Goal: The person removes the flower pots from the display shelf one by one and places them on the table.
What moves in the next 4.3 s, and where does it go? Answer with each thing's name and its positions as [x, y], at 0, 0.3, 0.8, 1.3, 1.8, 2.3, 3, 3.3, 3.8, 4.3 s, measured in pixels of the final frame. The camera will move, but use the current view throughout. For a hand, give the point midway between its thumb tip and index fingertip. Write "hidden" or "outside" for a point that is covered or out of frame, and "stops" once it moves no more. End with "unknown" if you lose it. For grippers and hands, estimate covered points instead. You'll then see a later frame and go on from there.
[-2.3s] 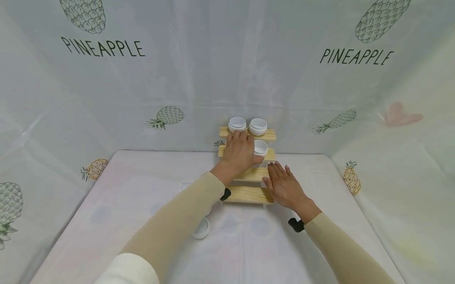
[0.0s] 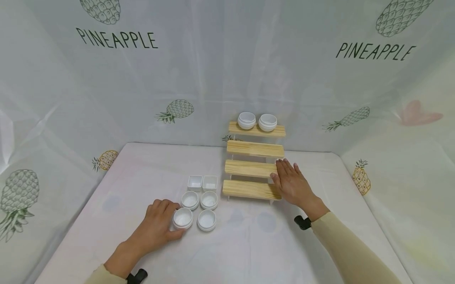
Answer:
left hand: [181, 224] [183, 226] [184, 225] [182, 225] [183, 205] [192, 178] [221, 148] [232, 132] [247, 121] [248, 121]

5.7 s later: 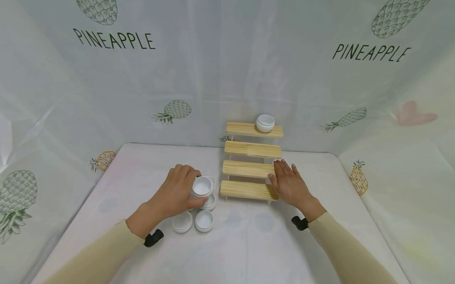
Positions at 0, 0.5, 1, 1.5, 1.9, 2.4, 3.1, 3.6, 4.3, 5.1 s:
round white flower pot: [202, 188] [197, 224] [193, 242] [199, 247] stops
left hand: [201, 190] [196, 230] [194, 248] [200, 253] [203, 251] [202, 251] [205, 205] [234, 142] [264, 124] [261, 125]

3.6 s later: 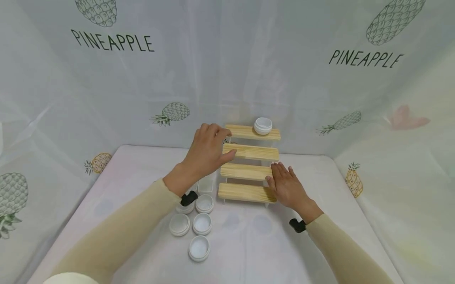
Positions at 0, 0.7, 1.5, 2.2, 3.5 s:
round white flower pot: [263, 125] [263, 125] [260, 127] [207, 168] hidden
left hand: [233, 144] [262, 126] [259, 128] [208, 171] unknown

